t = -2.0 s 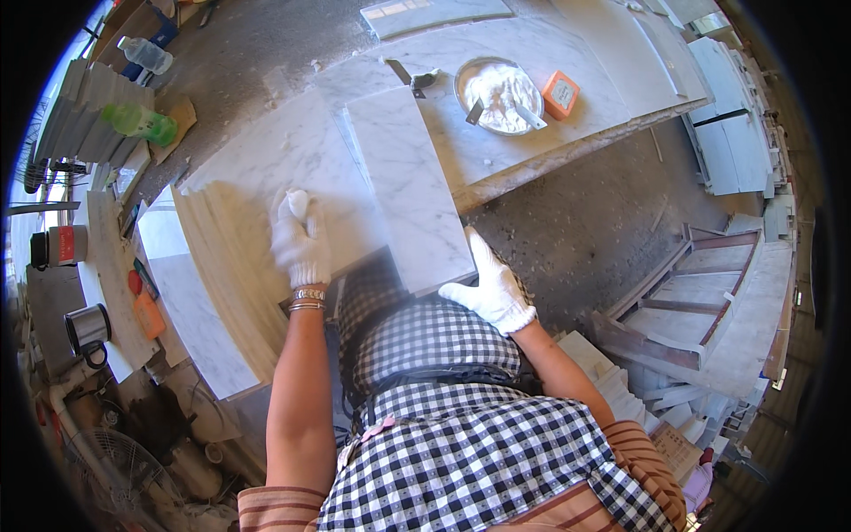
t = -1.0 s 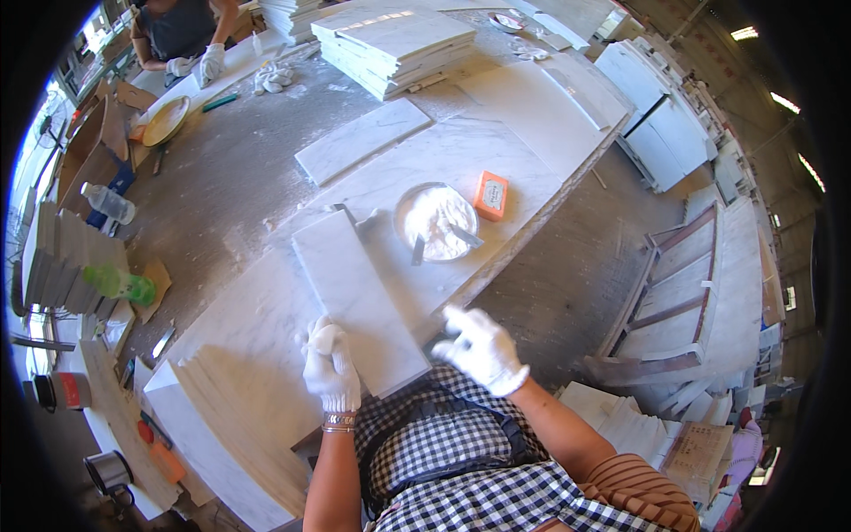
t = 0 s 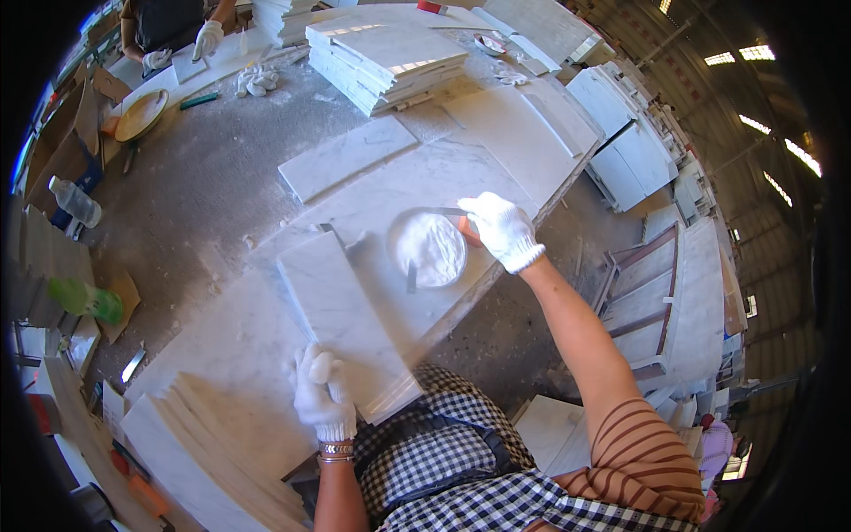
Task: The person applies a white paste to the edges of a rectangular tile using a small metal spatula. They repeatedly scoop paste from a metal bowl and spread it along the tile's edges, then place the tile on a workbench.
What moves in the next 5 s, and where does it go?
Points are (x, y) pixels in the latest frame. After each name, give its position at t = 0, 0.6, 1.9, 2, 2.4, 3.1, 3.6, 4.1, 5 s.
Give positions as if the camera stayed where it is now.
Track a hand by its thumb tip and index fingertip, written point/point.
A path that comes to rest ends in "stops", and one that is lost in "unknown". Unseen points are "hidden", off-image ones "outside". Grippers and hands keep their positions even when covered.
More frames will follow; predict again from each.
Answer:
flat metal spatula: (453, 211) (457, 235) (462, 239) (457, 242) (465, 241) (458, 224) (448, 227) (429, 219) (461, 269)
right hand: (471, 221)/(462, 205) (475, 241)/(466, 235) (474, 245)/(468, 241) (472, 243)/(468, 239) (477, 245)/(480, 243) (471, 226)/(468, 223) (470, 230)/(458, 222) (451, 229)/(437, 221) (478, 283)/(468, 267)

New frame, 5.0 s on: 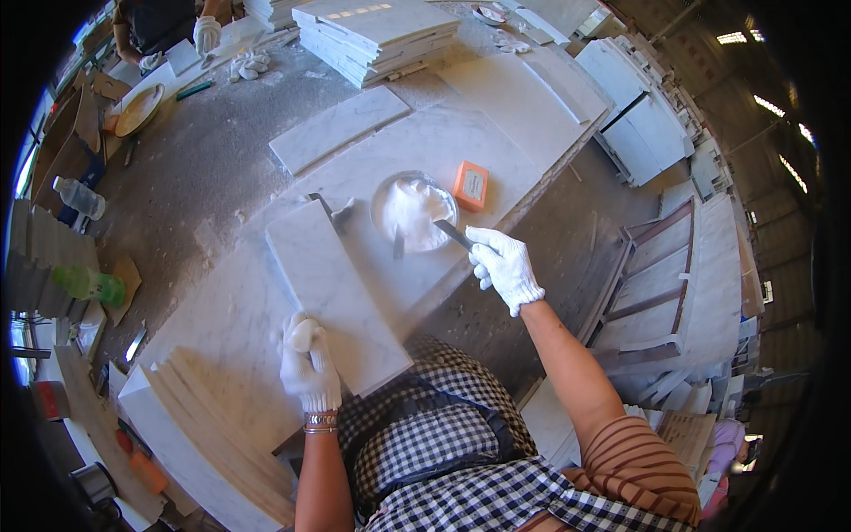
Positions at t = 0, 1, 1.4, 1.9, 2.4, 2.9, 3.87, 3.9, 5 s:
small white squeeze bottle: (302, 335) (314, 372) (329, 425) (325, 416) (327, 419) (336, 416) (337, 414) (338, 415) (345, 411)
flat metal spatula: (455, 234) (444, 286) (395, 364) (393, 365) (377, 378) stops
left hand: (313, 333)/(310, 325) (327, 373)/(327, 364) (341, 426)/(328, 410) (339, 422)/(315, 403) (342, 427)/(315, 407) (351, 428)/(328, 410) (349, 425)/(331, 409) (349, 425)/(331, 409) (354, 424)/(339, 416)
right hand: (476, 250)/(466, 234) (466, 300)/(456, 282) (424, 366)/(408, 353) (420, 379)/(407, 362) (409, 401)/(393, 382) (412, 395)/(394, 378) stops

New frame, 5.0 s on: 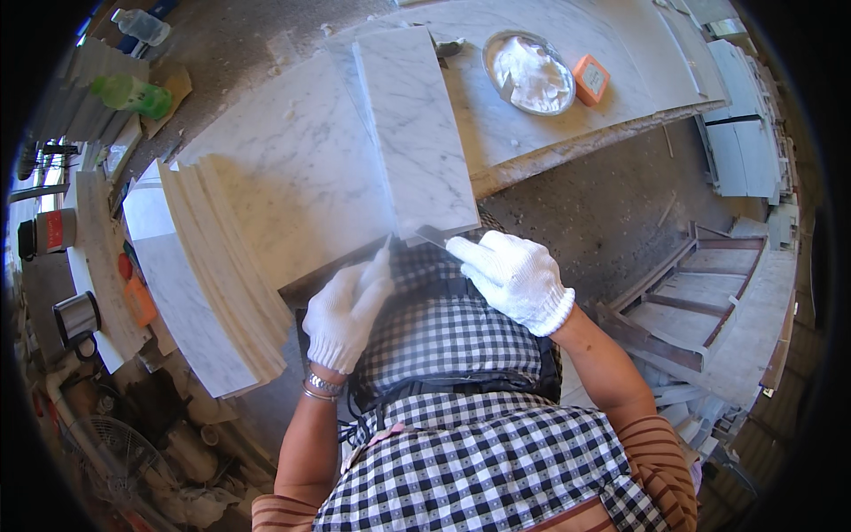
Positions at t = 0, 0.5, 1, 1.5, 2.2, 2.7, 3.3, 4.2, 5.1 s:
small white squeeze bottle: (379, 263) (383, 261) (385, 259) (391, 252) (391, 250) (392, 250) (394, 253) (394, 253) (295, 190)
flat metal spatula: (436, 238) (428, 226) (428, 240) (443, 229) (443, 231) (442, 230) (441, 232) (442, 233) (538, 124)
left hand: (384, 281)/(369, 269) (385, 277)/(371, 266) (383, 274)/(369, 267) (389, 266)/(373, 265) (387, 266)/(369, 265) (388, 266)/(370, 265) (393, 265)/(376, 273) (391, 265)/(377, 266) (303, 197)/(274, 186)
right hand: (464, 266)/(449, 239) (462, 264)/(450, 237) (459, 267)/(447, 245) (469, 265)/(462, 238) (468, 266)/(462, 239) (467, 268)/(462, 239) (466, 269)/(460, 240) (466, 269)/(461, 245) (545, 161)/(551, 135)

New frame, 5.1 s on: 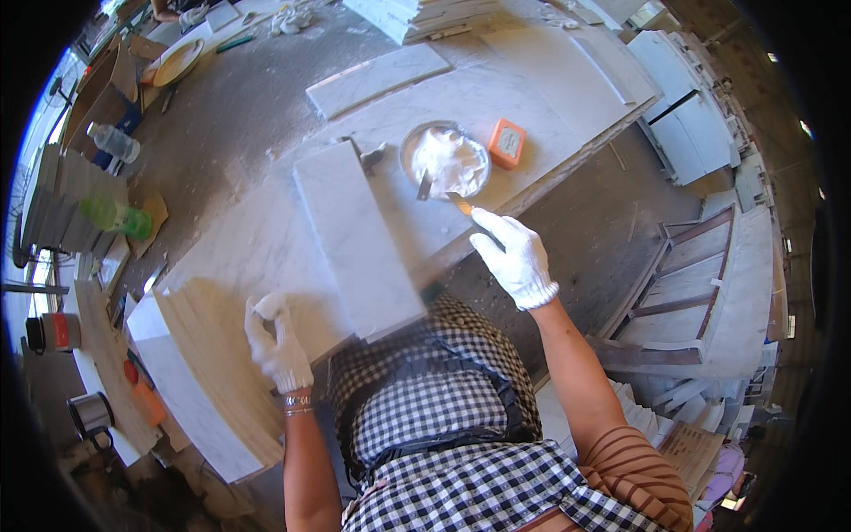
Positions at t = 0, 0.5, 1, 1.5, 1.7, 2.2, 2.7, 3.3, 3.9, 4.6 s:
flat metal spatula: (463, 205) (460, 194) (411, 278) (396, 327) (401, 314) (421, 289) (459, 211) (463, 204) (414, 284) (408, 299)
left hand: (278, 309)/(252, 301) (293, 334)/(254, 318) (325, 356)/(278, 337) (368, 346)/(323, 319) (377, 340)/(329, 311) (380, 326)/(347, 294) (374, 338)/(338, 307) (378, 340)/(340, 307) (382, 342)/(344, 307) (371, 319)/(338, 292)
right hand: (475, 237)/(476, 212) (468, 219)/(468, 196) (440, 307)/(430, 282) (427, 346)/(412, 326) (434, 337)/(420, 315) (445, 316)/(438, 290) (470, 241)/(474, 215) (470, 230)/(473, 206) (442, 310)/(434, 284) (434, 325)/(425, 300)

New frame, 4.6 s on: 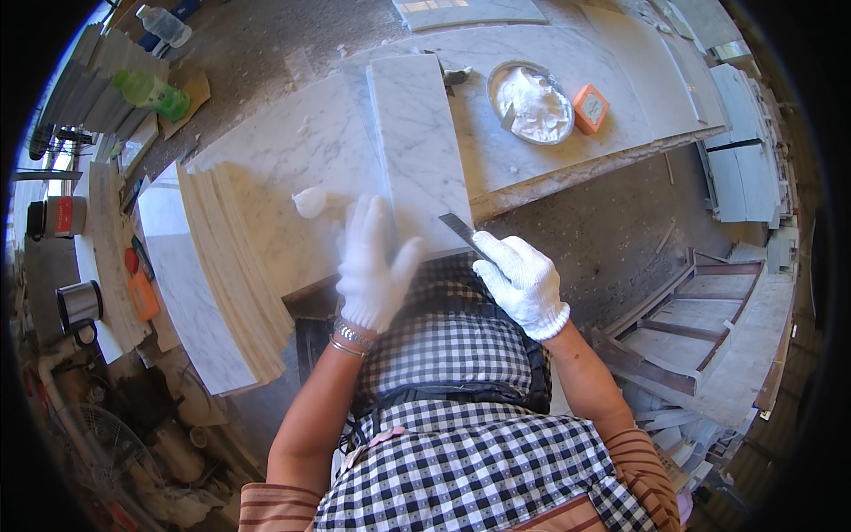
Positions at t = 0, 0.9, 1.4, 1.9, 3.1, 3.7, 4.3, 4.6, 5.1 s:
flat metal spatula: (460, 230) (462, 230) (461, 233) (466, 228) (442, 260) (440, 259) (402, 256) (413, 256) (439, 255)
flat metal spatula: (508, 117) (508, 117) (508, 117) (508, 117) (508, 117) (508, 117) (508, 117) (502, 126) (574, 133)
left hand: (413, 241)/(385, 204) (405, 247)/(370, 206) (408, 270)/(380, 221) (436, 280)/(406, 220) (457, 276)/(457, 284) (441, 261)/(439, 268) (432, 263)/(440, 263) (433, 270)/(441, 267) (458, 267)/(459, 278)
right hand: (479, 265)/(478, 236) (481, 265)/(482, 237) (478, 268)/(477, 241) (484, 263)/(487, 234) (463, 300)/(463, 262) (469, 290)/(460, 253) (468, 267)/(469, 232) (495, 155)/(504, 117) (579, 156)/(573, 147)

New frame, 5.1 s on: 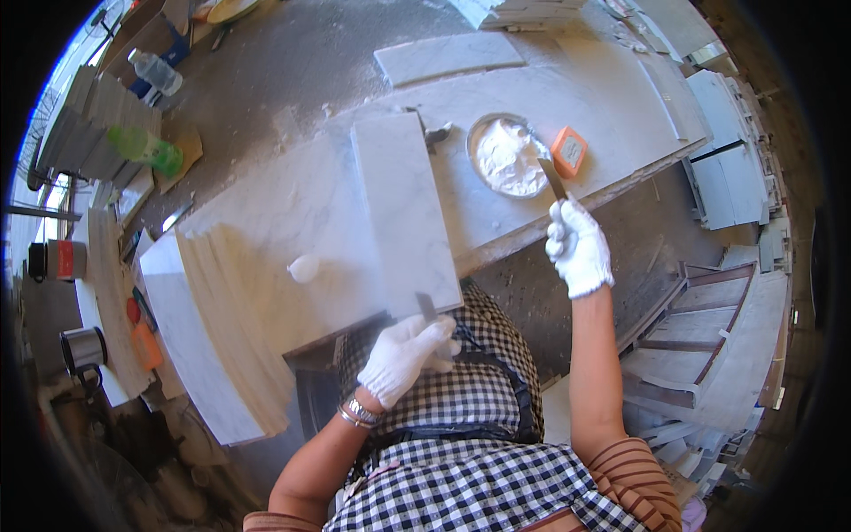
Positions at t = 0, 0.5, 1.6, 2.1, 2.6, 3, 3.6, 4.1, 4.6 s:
flat metal spatula: (428, 310) (451, 308) (430, 277) (429, 275) (429, 281) (429, 276) (439, 281) (449, 291) (443, 283)
flat metal spatula: (553, 181) (438, 285) (419, 293) (428, 282) (435, 260) (421, 293) (444, 256) (445, 267) (449, 275)
left hand: (446, 322)/(449, 329) (454, 326)/(456, 337) (428, 304)/(429, 321) (426, 302)/(428, 320) (428, 305)/(429, 311) (427, 303)/(428, 321) (429, 305)/(432, 316) (423, 305)/(443, 321) (429, 305)/(432, 308)
right hand: (559, 202)/(553, 193) (459, 290)/(453, 281) (452, 307)/(436, 296) (455, 295)/(438, 281) (466, 278)/(452, 263) (450, 301)/(434, 291) (469, 265)/(462, 252) (465, 276)/(458, 270) (467, 276)/(465, 266)

